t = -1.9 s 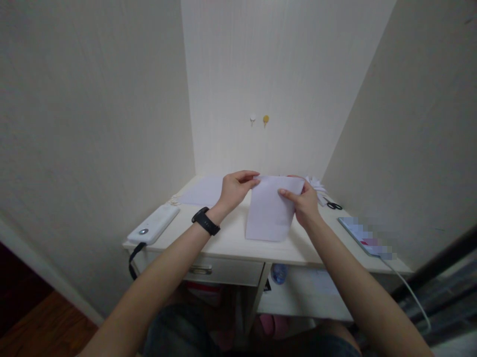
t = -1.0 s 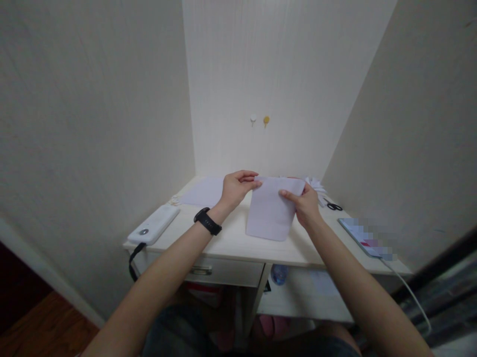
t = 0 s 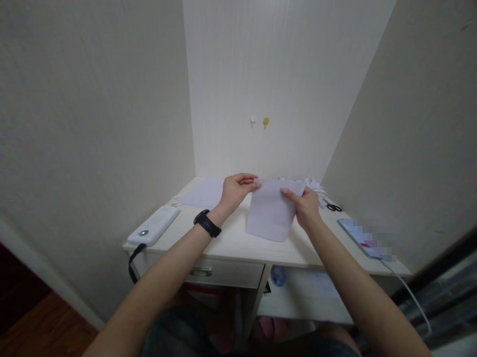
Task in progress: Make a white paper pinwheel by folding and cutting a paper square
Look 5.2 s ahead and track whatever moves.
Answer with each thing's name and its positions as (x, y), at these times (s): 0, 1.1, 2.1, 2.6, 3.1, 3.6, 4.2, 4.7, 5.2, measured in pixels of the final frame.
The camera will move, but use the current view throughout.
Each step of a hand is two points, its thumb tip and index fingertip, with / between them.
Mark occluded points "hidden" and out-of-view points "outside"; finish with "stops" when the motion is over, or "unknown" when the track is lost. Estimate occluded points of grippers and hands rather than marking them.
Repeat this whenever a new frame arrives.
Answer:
folded white paper sheet: (271, 210) (270, 223) (270, 235) (269, 235) (270, 235) (268, 236) stops
left hand: (262, 184)/(257, 178) (255, 204)/(250, 195) (255, 210)/(251, 200) (254, 210)/(252, 203) (254, 208)/(252, 203) (253, 206)/(252, 203) (252, 206)/(252, 204) (253, 206)/(252, 204) (249, 203)/(248, 202)
right hand: (281, 189)/(287, 187) (270, 201)/(275, 196) (272, 209)/(274, 206) (272, 209)/(275, 206) (272, 209)/(275, 206) (270, 209)/(275, 206) (270, 209)/(275, 206) (270, 208)/(274, 204) (272, 208)/(276, 208)

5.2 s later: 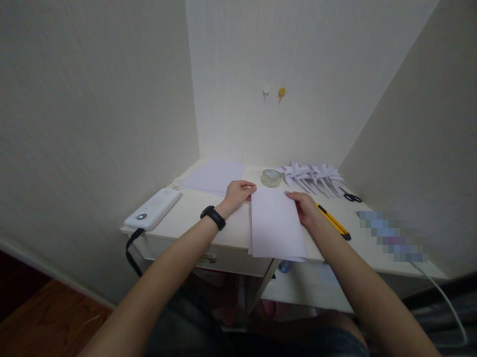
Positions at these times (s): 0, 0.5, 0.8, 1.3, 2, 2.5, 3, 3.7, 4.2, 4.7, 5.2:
folded white paper sheet: (276, 222) (278, 217) (281, 211) (292, 216) (310, 242) (311, 245) (310, 246) (309, 247) (311, 251) (312, 254) (306, 258)
left hand: (258, 188)/(256, 187) (260, 185)/(257, 182) (261, 175)/(257, 178) (275, 169)/(270, 176) (295, 183)/(285, 187) (295, 183)/(285, 191) (295, 182)/(285, 192) (292, 184)/(284, 169) (291, 185)/(287, 173) (289, 186)/(288, 179) (272, 190)/(274, 185)
right hand: (284, 195)/(288, 195) (288, 186)/(294, 190) (295, 170)/(301, 175) (307, 174)/(310, 174) (337, 190)/(332, 187) (338, 192)/(332, 189) (337, 191)/(331, 187) (338, 192)/(331, 188) (337, 193)/(331, 188) (335, 194)/(330, 190) (340, 185)/(336, 195)

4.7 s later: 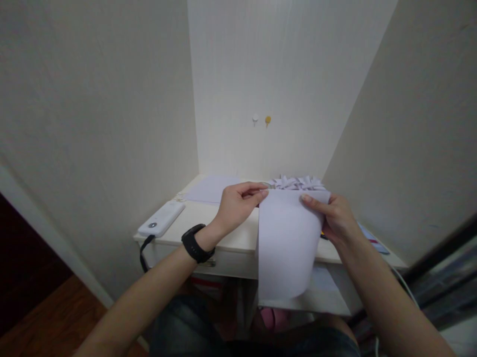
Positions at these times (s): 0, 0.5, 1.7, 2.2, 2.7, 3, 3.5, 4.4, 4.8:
folded white paper sheet: (288, 241) (285, 246) (266, 236) (263, 228) (260, 221) (261, 227) (258, 222) (256, 222) (262, 216)
left hand: (269, 193)/(269, 188) (259, 197)/(261, 194) (248, 201)/(246, 200) (248, 202)/(244, 201) (245, 201)/(242, 199) (246, 203)/(243, 201) (241, 200)/(239, 198) (239, 200)/(238, 198) (243, 196)/(243, 203)
right hand: (300, 197)/(301, 195) (305, 192)/(306, 199) (276, 211)/(280, 215) unknown

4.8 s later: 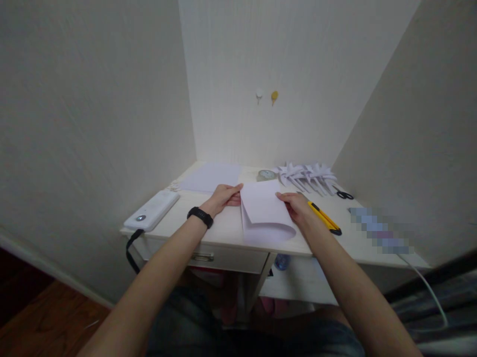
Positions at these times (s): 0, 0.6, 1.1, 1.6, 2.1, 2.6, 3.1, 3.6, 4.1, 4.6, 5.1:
folded white paper sheet: (265, 208) (261, 201) (262, 198) (266, 191) (269, 189) (270, 187) (270, 188) (270, 188) (266, 186) (266, 183) (262, 195)
left hand: (244, 186)/(243, 193) (246, 190)/(244, 193) (246, 189)/(245, 192) (252, 195)/(250, 201) (254, 201)/(250, 204) (254, 201)/(250, 206) (256, 204)/(249, 207) (256, 203)/(249, 207) (253, 199)/(246, 202) (253, 198)/(246, 201) (249, 208)/(242, 208)
right hand: (274, 195)/(279, 198) (275, 194)/(277, 196) (275, 193)/(275, 195) (281, 185)/(281, 191) (274, 195)/(279, 186) (275, 193)/(280, 185) (275, 193)/(281, 186) (275, 192)/(281, 186) (271, 202)/(274, 191) (276, 212)/(276, 197) (284, 205)/(285, 202)

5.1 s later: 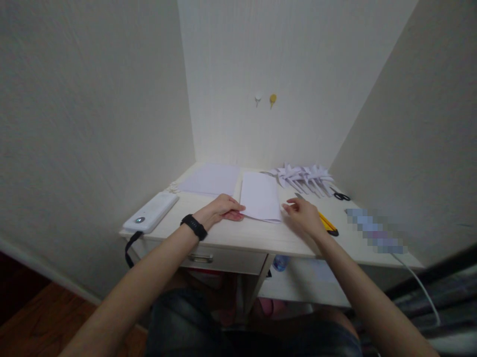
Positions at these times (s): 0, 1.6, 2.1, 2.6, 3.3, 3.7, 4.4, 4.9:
folded white paper sheet: (260, 196) (235, 209) (244, 216) (246, 219) (247, 221) (256, 221) stops
left hand: (247, 209)/(241, 209) (206, 220)/(194, 227) (233, 227)/(220, 231) (235, 231)/(224, 233) (230, 210)/(227, 211) (239, 197)/(236, 192) stops
right hand: (282, 207)/(283, 204) (269, 188)/(264, 189) (249, 190)/(253, 188) (237, 203)/(249, 196) unknown

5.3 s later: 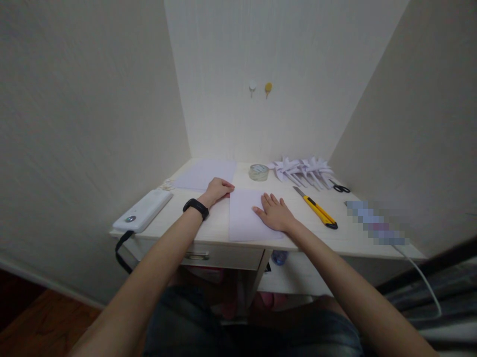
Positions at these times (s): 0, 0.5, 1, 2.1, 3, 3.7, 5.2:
left hand: (235, 191)/(234, 189) (262, 194)/(268, 193) (263, 198)/(268, 193) (264, 197)/(268, 193) (281, 240)/(279, 227) (286, 253)/(290, 236) (262, 199)/(266, 190)
right hand: (253, 207)/(262, 197) (253, 207)/(262, 195) (266, 213)/(265, 201) (288, 259)/(276, 240) (280, 220)/(279, 219) (268, 197)/(268, 197) (269, 192)/(270, 193)

